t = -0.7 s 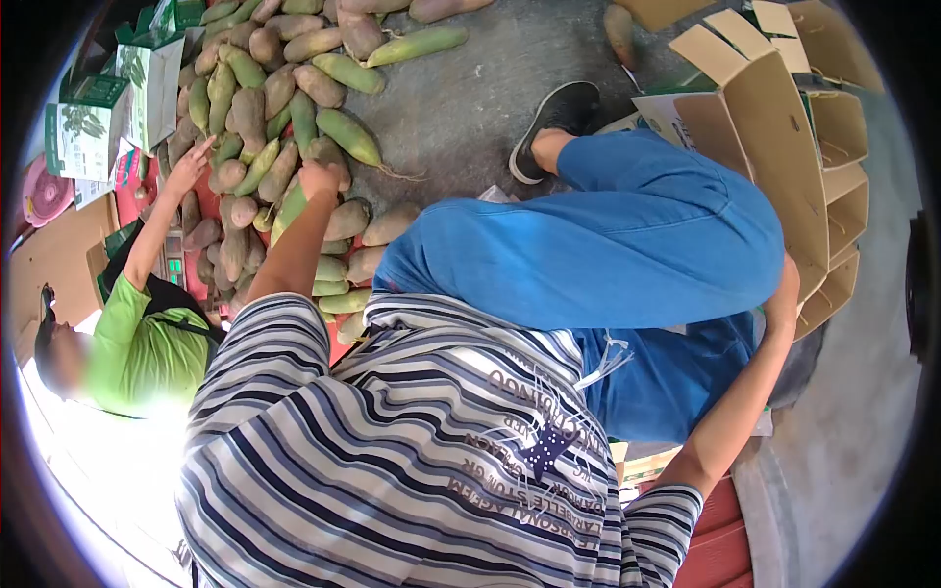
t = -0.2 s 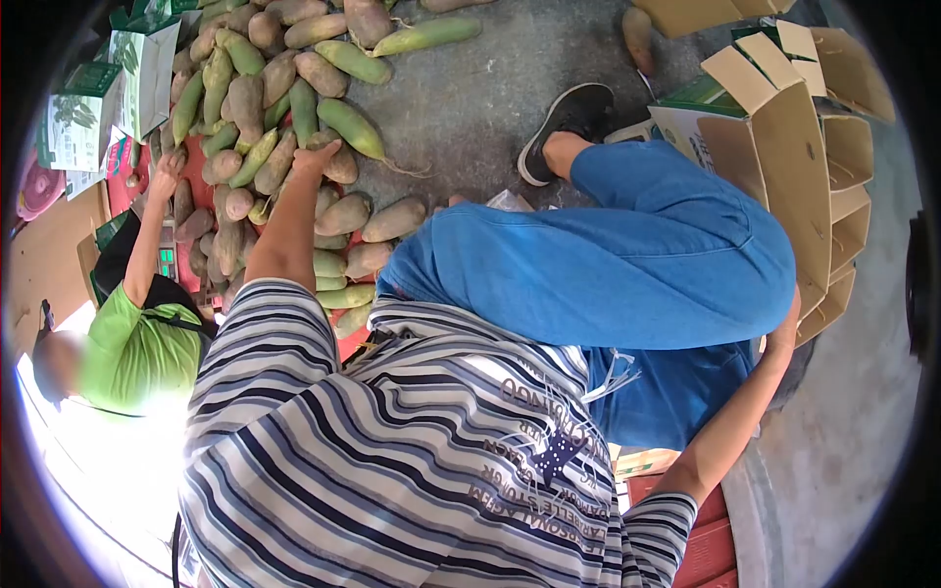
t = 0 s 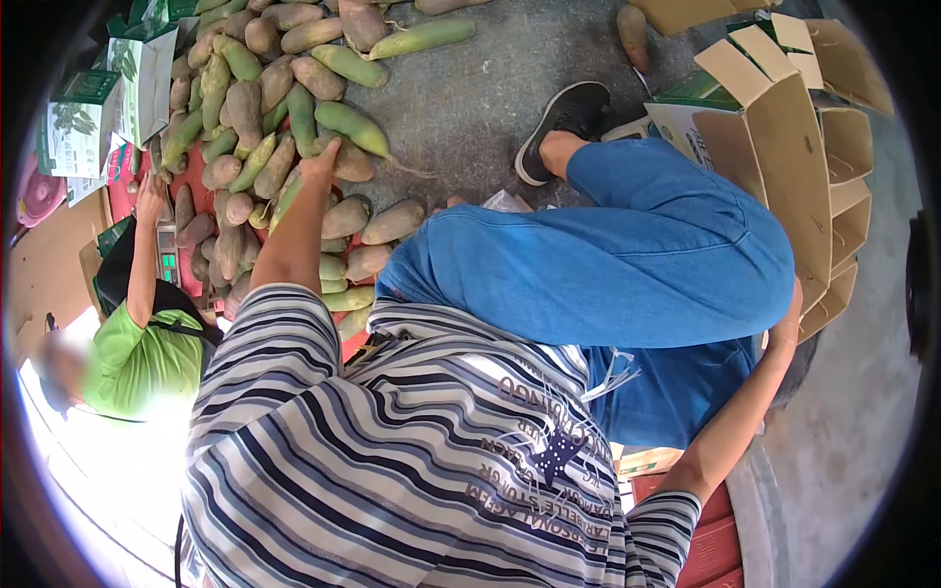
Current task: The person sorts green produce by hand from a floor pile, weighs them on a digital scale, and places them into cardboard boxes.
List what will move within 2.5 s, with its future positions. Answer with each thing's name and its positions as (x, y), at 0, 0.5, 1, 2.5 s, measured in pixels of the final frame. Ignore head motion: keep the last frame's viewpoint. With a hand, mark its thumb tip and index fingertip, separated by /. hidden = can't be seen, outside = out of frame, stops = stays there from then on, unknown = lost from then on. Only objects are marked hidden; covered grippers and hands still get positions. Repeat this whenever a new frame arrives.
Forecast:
brownish oval radish: (347, 160) (467, 91) (772, 195) (772, 195)
green radish with a long thin root: (353, 128) (353, 128) (353, 128) (812, 99)
left hand: (340, 138)/(319, 154) (477, 84)/(446, 71) (753, 161)/(748, 98) (765, 63)/(752, 7)

